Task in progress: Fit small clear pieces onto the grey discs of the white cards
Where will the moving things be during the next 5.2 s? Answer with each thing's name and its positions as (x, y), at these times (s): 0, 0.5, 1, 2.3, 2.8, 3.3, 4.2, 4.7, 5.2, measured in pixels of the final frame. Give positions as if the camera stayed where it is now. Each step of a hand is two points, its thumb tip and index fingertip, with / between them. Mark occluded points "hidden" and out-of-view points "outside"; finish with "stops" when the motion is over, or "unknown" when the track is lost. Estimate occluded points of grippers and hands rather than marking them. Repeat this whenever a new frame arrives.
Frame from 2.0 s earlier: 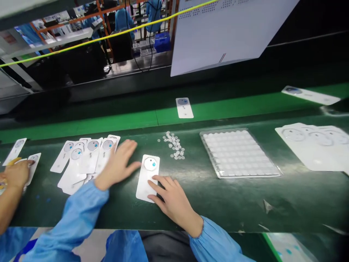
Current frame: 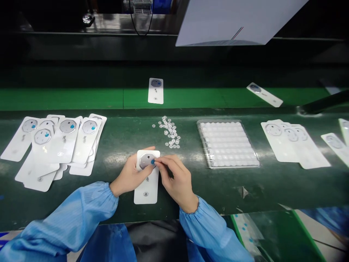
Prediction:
white card with grey disc: (147, 177) (147, 178) (146, 177) (148, 170) (152, 179) (152, 179) (154, 180) (130, 99) (77, 96)
white card with grey disc: (156, 91) (156, 91) (156, 91) (156, 91) (156, 91) (156, 91) (156, 91) (156, 91) (118, 100)
left hand: (156, 165)/(155, 150) (157, 165)/(154, 149) (158, 161)/(152, 145) (152, 162)/(152, 150) (160, 172)/(164, 168) (159, 173)/(156, 149) (157, 166)/(144, 137) (131, 72)/(128, 68) (133, 105)/(132, 106)
right hand: (159, 163)/(154, 162) (162, 159)/(159, 162) (289, 218)/(293, 204) (173, 190)/(169, 193) (162, 170)/(161, 177) (158, 167)/(157, 171) (157, 163)/(154, 165) (170, 163)/(159, 167) (159, 163)/(150, 154)

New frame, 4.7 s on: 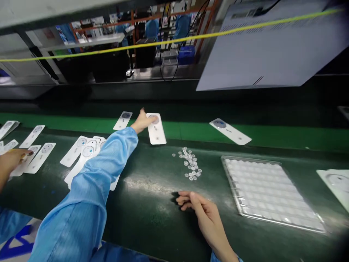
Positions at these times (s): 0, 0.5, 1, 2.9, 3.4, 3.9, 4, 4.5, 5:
white card with grey disc: (156, 129) (127, 131) stops
white card with grey disc: (123, 121) (145, 135) (163, 205) (167, 203) (166, 201) (172, 198) (173, 198) (174, 200) (175, 212)
left hand: (160, 111)/(157, 108) (159, 137)/(158, 136) (173, 184)/(169, 174) (169, 181)/(174, 182) (167, 177)/(168, 172) unknown
right hand: (190, 193)/(178, 196) (177, 190)/(171, 180) (176, 203)/(172, 197) outside (201, 220)/(194, 211) outside/(187, 260) outside/(187, 255) (199, 246)/(196, 250) (187, 210)/(186, 223)

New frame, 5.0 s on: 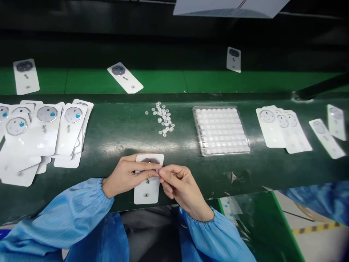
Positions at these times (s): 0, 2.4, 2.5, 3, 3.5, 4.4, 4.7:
white card with grey disc: (148, 179) (132, 60) stops
white card with grey disc: (125, 78) hidden (114, 91) (135, 158) (135, 160) stops
right hand: (160, 170)/(159, 180) (125, 83)/(125, 78) (125, 101)/(122, 101) (144, 148)/(144, 141) (145, 151)/(136, 146) (146, 148)/(139, 144) (147, 147)/(141, 146)

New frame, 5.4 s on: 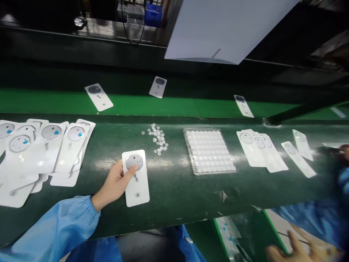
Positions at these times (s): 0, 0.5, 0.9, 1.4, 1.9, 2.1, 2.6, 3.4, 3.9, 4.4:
white card with grey disc: (136, 178) (135, 177) (136, 176) (139, 185) (139, 187) (138, 186) (138, 189) (140, 193) (138, 196) (142, 187)
left hand: (140, 165)/(139, 165) (140, 165)/(138, 165) (139, 163)/(119, 142) (150, 185)/(151, 174) (147, 183)/(148, 162) (146, 180)/(128, 147) (144, 176)/(145, 164) (143, 174)/(148, 173) (146, 179)/(147, 180) (145, 180)/(145, 158)
right hand: (265, 225)/(266, 219) (160, 175)/(154, 171) (167, 237)/(153, 227) (153, 175)/(152, 185) (150, 180)/(148, 184) (147, 176)/(145, 178) (147, 176)/(146, 178) (151, 179)/(147, 179) (149, 182)/(147, 182) (149, 175)/(148, 178)

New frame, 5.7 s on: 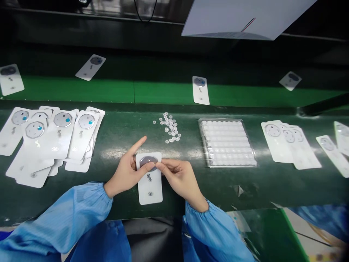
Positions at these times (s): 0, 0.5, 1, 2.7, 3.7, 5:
white card with grey disc: (149, 178) (89, 64) (9, 73) stops
white card with grey disc: (91, 67) (91, 67) hidden (142, 167) (141, 166) (148, 171)
left hand: (155, 166)/(143, 139) (106, 54)/(103, 56) unknown
right hand: (158, 164)/(151, 167) (167, 167)/(154, 169) (158, 155)/(148, 149) (278, 215)/(279, 211) (175, 151)/(170, 147) (157, 165)/(156, 166)

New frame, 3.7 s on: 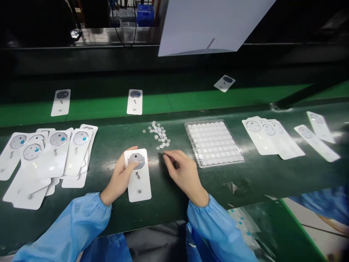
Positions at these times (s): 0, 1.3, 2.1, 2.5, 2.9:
left hand: (141, 161)/(136, 148) (148, 170)/(152, 165) (147, 172)/(150, 169) (149, 173)/(151, 168) (148, 173)/(144, 156)
right hand: (165, 157)/(160, 154) (147, 172)/(148, 174) (148, 167)/(150, 176) (148, 170)/(149, 174) (149, 167)/(149, 172)

